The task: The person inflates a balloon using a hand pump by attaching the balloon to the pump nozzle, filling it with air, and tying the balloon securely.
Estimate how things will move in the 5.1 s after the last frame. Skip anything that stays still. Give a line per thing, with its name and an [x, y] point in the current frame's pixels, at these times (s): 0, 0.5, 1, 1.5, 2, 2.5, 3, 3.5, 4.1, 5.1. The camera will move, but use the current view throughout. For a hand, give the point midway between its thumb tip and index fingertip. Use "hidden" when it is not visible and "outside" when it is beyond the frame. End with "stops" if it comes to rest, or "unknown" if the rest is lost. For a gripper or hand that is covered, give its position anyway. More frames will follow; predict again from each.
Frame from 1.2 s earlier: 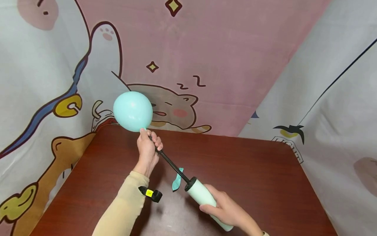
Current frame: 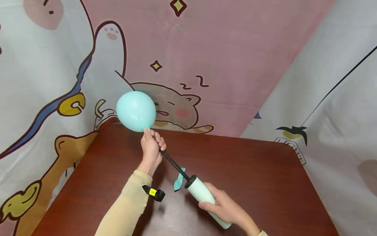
inflated light blue balloon: [136, 111] [164, 119] [139, 112] [155, 120] [147, 116] [149, 117] [158, 121] [131, 113] [159, 120] [153, 121]
mint green hand pump: [200, 192] [194, 182] [201, 193] [196, 184] [199, 189] [200, 191] [195, 183] [204, 191] [194, 181] [196, 183]
left hand: [154, 132] [176, 143] [154, 133] [170, 142] [163, 138] [164, 139] [173, 144] [150, 134] [172, 144] [169, 143]
right hand: [202, 195] [195, 183] [203, 197] [196, 185] [201, 193] [201, 194] [196, 185] [206, 195] [194, 183] [196, 185]

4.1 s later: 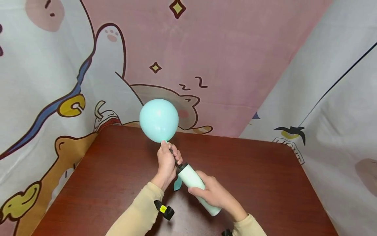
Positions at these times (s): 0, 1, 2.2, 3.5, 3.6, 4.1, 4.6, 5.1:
inflated light blue balloon: [159, 121] [153, 122] [148, 119] [152, 121] [155, 122] [137, 116] [149, 119] [148, 117]
mint green hand pump: [193, 181] [195, 183] [197, 185] [194, 182] [193, 180] [201, 189] [197, 185] [198, 186]
left hand: [171, 145] [169, 144] [164, 141] [168, 144] [170, 145] [153, 137] [168, 144] [166, 141]
right hand: [194, 183] [195, 185] [198, 189] [194, 184] [193, 182] [203, 194] [198, 188] [199, 190]

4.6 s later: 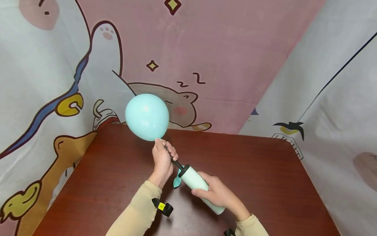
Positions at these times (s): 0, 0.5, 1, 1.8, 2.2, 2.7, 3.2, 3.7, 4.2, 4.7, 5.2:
inflated light blue balloon: [147, 117] [146, 115] [126, 111] [142, 116] [127, 113] [153, 117] [134, 112] [148, 118] [136, 120] [139, 119] [148, 120]
mint green hand pump: [196, 182] [197, 183] [202, 188] [197, 187] [199, 187] [191, 179] [199, 189] [193, 182] [197, 189] [197, 188] [193, 183]
left hand: [166, 142] [164, 139] [148, 133] [160, 140] [148, 134] [168, 144] [147, 135] [165, 143] [155, 141] [157, 141] [166, 145]
right hand: [196, 185] [198, 187] [205, 193] [199, 190] [203, 192] [191, 180] [201, 193] [193, 184] [199, 193] [198, 192] [194, 186]

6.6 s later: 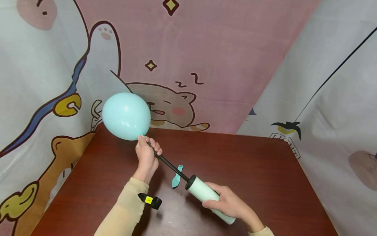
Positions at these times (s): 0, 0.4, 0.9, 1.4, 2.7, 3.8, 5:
inflated light blue balloon: [127, 116] [141, 116] [151, 121] [154, 123] [153, 119] [160, 120] [185, 134]
mint green hand pump: [202, 191] [197, 188] [193, 185] [195, 189] [202, 198] [220, 190] [228, 181]
left hand: [149, 138] [159, 141] [171, 147] [173, 148] [169, 145] [168, 148] [179, 162]
right hand: [205, 196] [199, 192] [192, 183] [191, 178] [193, 187] [212, 179] [230, 168]

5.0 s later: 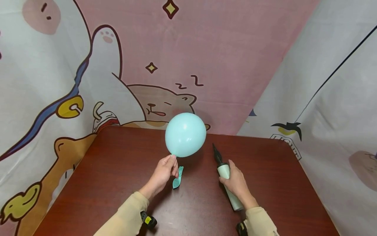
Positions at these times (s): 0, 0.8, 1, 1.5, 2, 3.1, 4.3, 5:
inflated light blue balloon: [186, 134] [200, 137] [206, 138] [215, 136] [224, 131] [204, 129] [215, 130] [215, 131]
left hand: [179, 163] [192, 167] [198, 169] [201, 173] [200, 170] [198, 152] [198, 158] [198, 157]
right hand: [231, 169] [216, 157] [206, 158] [209, 153] [217, 148] [212, 143] [214, 145] [215, 146]

